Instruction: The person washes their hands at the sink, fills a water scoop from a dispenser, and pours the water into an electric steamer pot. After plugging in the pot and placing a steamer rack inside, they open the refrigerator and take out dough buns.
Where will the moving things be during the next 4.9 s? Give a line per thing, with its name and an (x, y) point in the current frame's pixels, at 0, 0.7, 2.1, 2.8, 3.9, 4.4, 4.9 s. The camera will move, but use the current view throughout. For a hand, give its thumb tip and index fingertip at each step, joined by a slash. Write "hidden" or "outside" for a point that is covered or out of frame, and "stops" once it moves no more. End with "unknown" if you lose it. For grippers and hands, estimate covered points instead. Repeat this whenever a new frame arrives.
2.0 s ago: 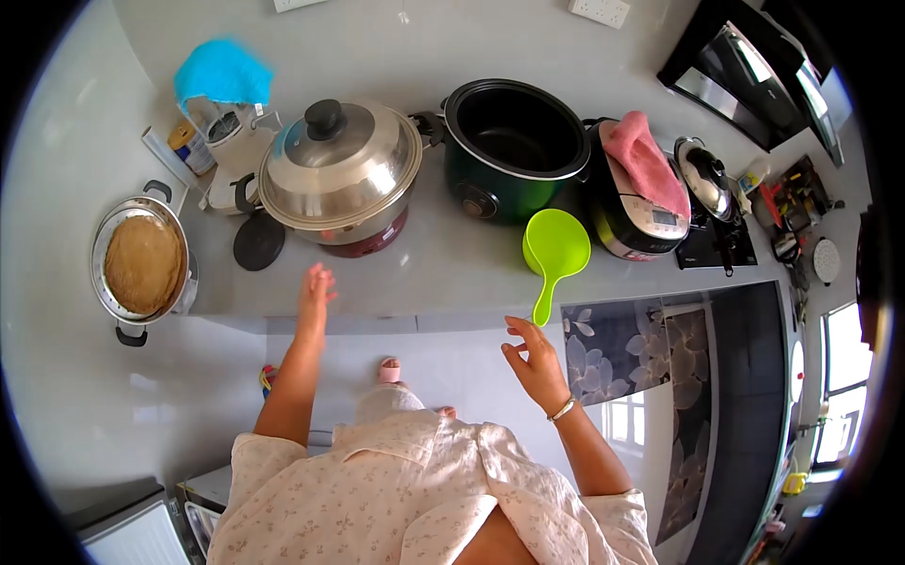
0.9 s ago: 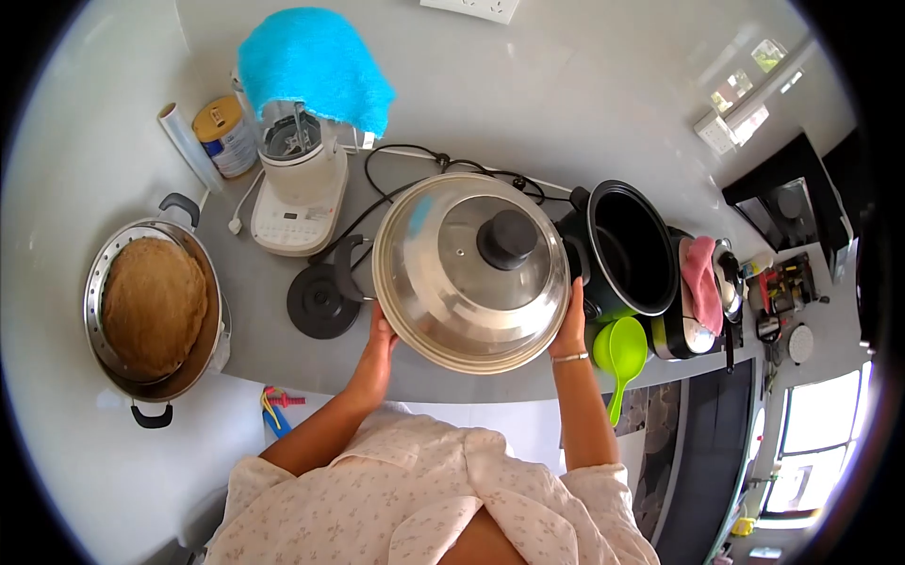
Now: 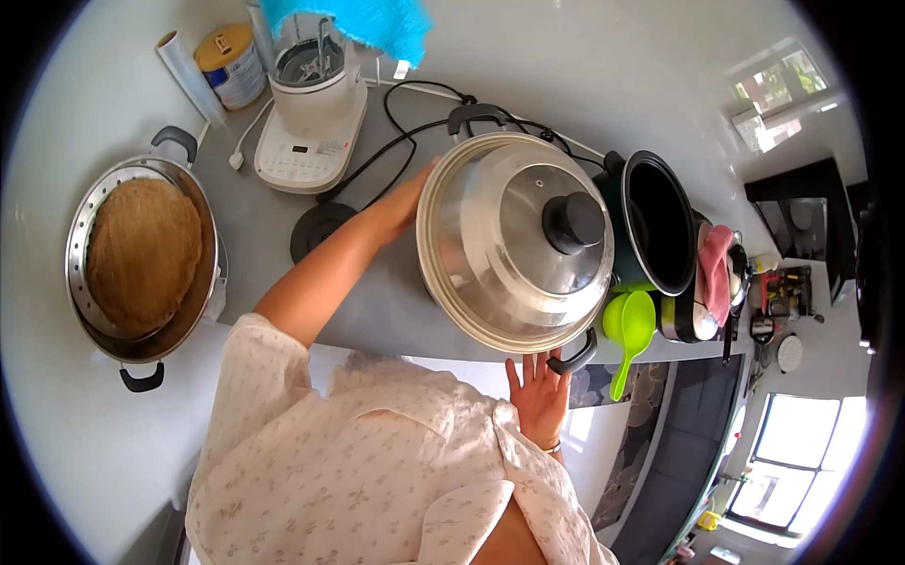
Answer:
steel electric steamer pot: (495, 254) (491, 250) (496, 261) (465, 272) stops
domed steel lid with black knob: (520, 240) (518, 237) (528, 250) (531, 249) (534, 249) stops
black power cord: (403, 138) (403, 138) (413, 141) (411, 176) (429, 143) (423, 146) (398, 164)
left hand: (443, 155)/(460, 171) (410, 215)/(428, 194) (382, 181)/(383, 189) (420, 258)/(412, 244) (392, 222)/(390, 207) (405, 232)/(405, 224) (400, 241)/(396, 232)
right hand: (573, 373)/(555, 340) (580, 341)/(575, 320) (556, 367)/(545, 346) (560, 356)/(547, 351) (560, 360)/(555, 345) stops

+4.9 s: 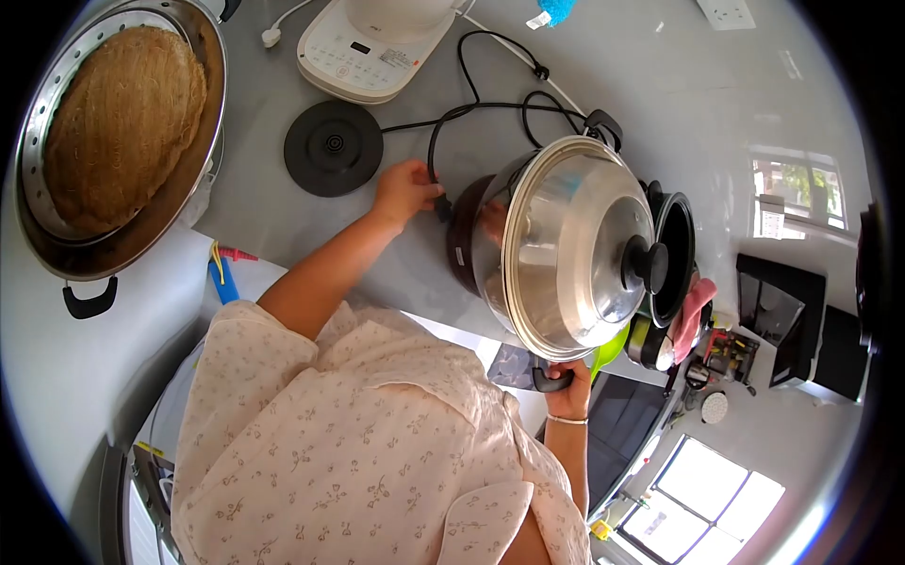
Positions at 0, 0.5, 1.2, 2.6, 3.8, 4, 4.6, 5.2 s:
steel electric steamer pot: (495, 243) (488, 239) (486, 237) (507, 235) (497, 217) (496, 215) (502, 211) (503, 208)
domed steel lid with black knob: (583, 247) (577, 242) (574, 239) (533, 230) (518, 204) (517, 206) (564, 219) (671, 220)
black power cord: (467, 107) (463, 101) (459, 102) (707, 160) stops
left hand: (441, 189)/(438, 178) (428, 187)/(420, 178) (434, 187)/(424, 177) (451, 191)/(442, 200) (493, 142)/(493, 137) (493, 123)/(498, 131) (436, 125)/(451, 135) (388, 151)/(401, 156)
right hand: (564, 361)/(566, 350) (550, 361)/(552, 346) (546, 358)/(546, 343) (594, 304)/(579, 279) (560, 334)/(552, 305) (540, 344)/(546, 312) (631, 270)/(674, 228) (770, 260)/(777, 244)

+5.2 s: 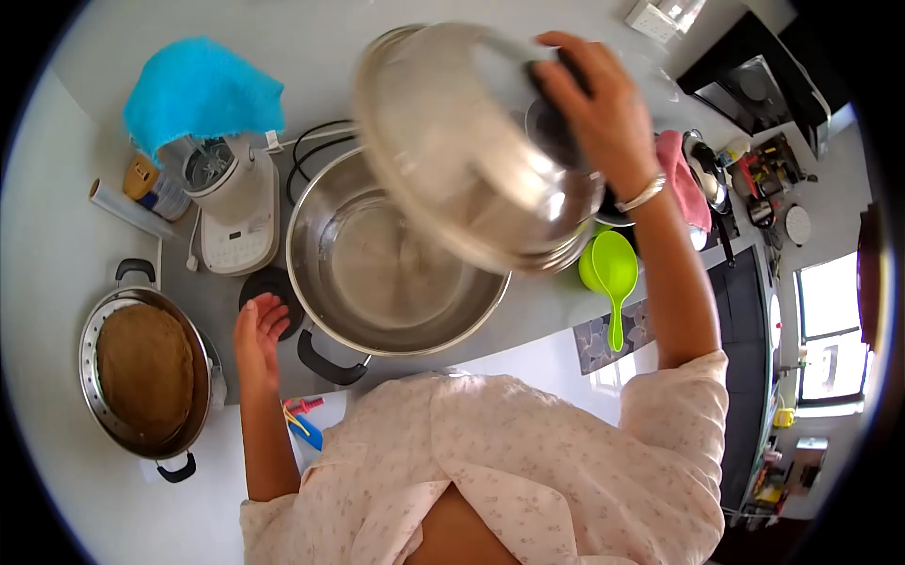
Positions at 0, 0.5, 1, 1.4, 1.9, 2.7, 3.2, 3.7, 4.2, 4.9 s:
domed steel lid with black knob: (481, 148) (594, 158) (583, 165) (586, 163) (569, 169) stops
black power cord: (314, 150) (314, 150) (314, 150) (314, 150) (314, 150) (373, 124) (367, 110) (356, 82) (368, 61) outside
left hand: (248, 304)/(267, 296) (250, 284)/(264, 278) (270, 268)/(281, 264) (284, 258)/(291, 255) (292, 264)/(287, 247) (290, 260)/(286, 245) (290, 264)/(286, 245) (292, 262)/(287, 240) (292, 264)/(287, 244) (255, 202)/(255, 188)
right hand: (546, 71)/(547, 46) (624, 112)/(629, 99) (613, 120)/(618, 109) (611, 118)/(621, 100) (494, 77)/(485, 63) (454, 137)/(439, 133) (417, 100)/(412, 88) (396, 38)/(396, 35) outside outside

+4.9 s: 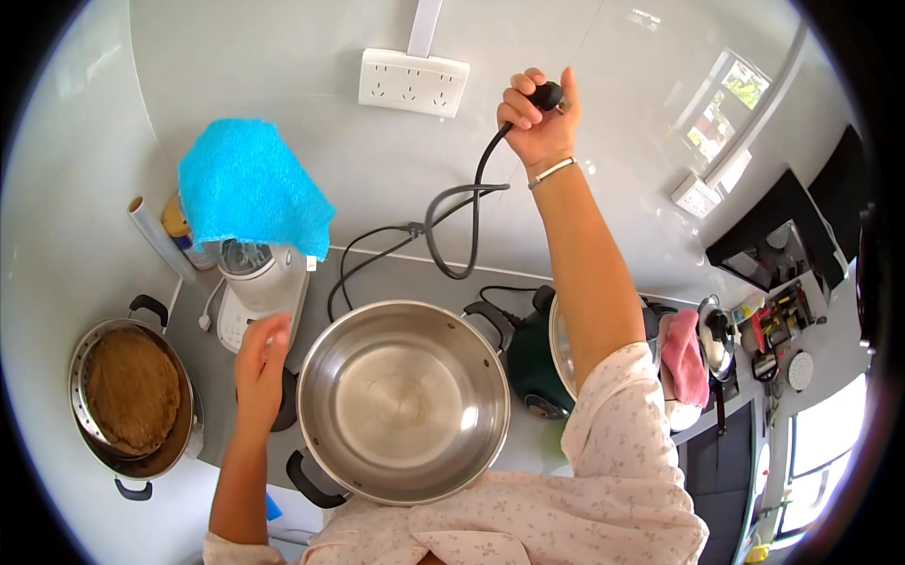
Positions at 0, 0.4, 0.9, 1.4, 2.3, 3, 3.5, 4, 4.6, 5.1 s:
black power cord: (467, 205) (468, 254) (463, 256) (504, 249) (468, 248) (444, 248) (445, 254) (457, 255) stops
left hand: (283, 336)/(286, 319) (462, 195)/(460, 169) (475, 149)/(475, 157) (469, 131)/(465, 135) (387, 236)/(389, 221) (250, 383)/(255, 373) (258, 390)/(263, 379) (257, 425)/(264, 411) (290, 463)/(307, 459) (286, 433)/(296, 444)
right hand: (570, 70)/(542, 84) (490, 60)/(462, 123) (577, 140)/(533, 142) (550, 203)/(538, 198) (471, 124)/(444, 144) (447, 111)/(422, 122) (442, 109)/(428, 126) (449, 191)/(455, 186) (495, 447)/(506, 425) (470, 455)/(490, 432)

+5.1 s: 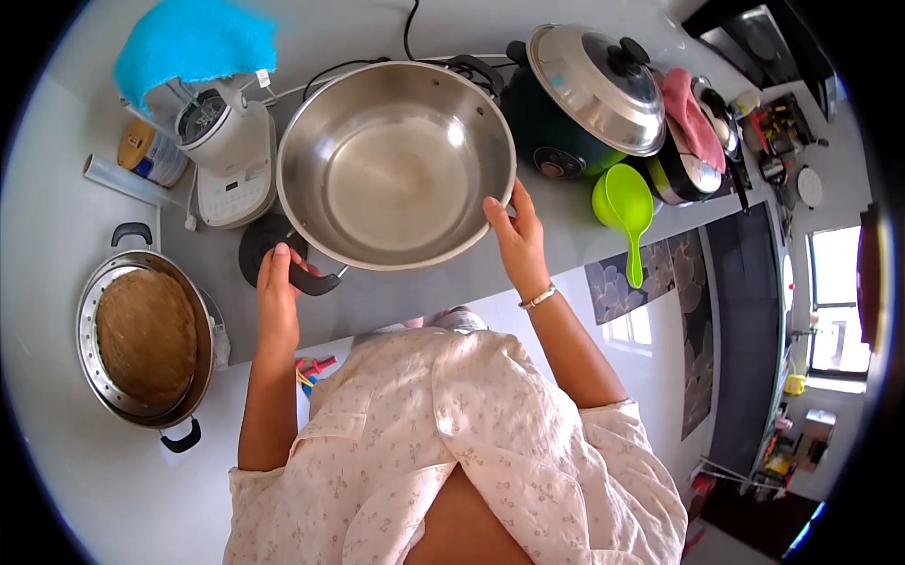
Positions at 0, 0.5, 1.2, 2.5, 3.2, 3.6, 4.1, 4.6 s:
left hand: (280, 246)/(297, 259) (276, 246)/(298, 254) (268, 246)/(289, 249) (275, 248)/(305, 256) (277, 246)/(302, 256) (276, 248)/(303, 257) (259, 268)/(288, 273) (190, 341)/(171, 342)
right hand: (490, 202)/(505, 176) (529, 278)/(527, 259) (570, 362)/(562, 355) (432, 273)/(441, 250) (420, 271)/(424, 247) (430, 260)/(448, 228) (472, 294)/(470, 272) (481, 295)/(472, 287)

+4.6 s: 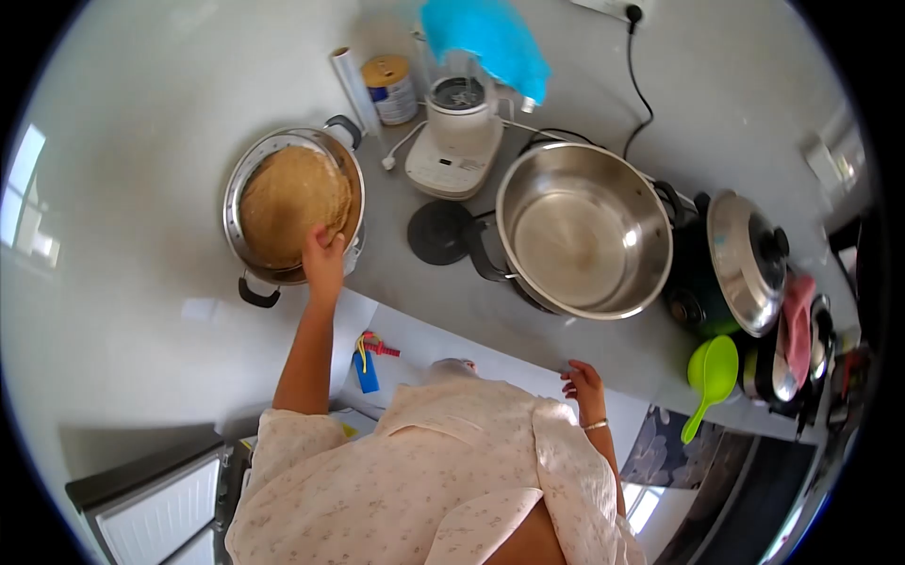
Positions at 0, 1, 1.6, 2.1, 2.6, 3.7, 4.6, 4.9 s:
round brown steamer liner: (294, 206) (321, 164) (409, 197) (407, 243) (450, 282) (479, 331) (711, 428) (710, 439)
perforated steel steamer rack: (294, 206) (294, 206) (294, 206) (294, 206) (291, 206) (238, 167) (588, 190) (589, 184)
left hand: (340, 238)/(322, 225) (268, 155)/(259, 145) (386, 225)/(374, 210) (361, 284)/(343, 260) (249, 226)/(226, 219) (161, 267)/(157, 257) (535, 141)/(527, 162) (543, 137)/(533, 156)
right hand: (574, 373)/(570, 363) (558, 371)/(553, 364) (537, 358)/(533, 349) (431, 312)/(423, 275) (480, 329)/(481, 307) (530, 395)/(519, 372) (683, 502)/(710, 475) (683, 508)/(706, 483)

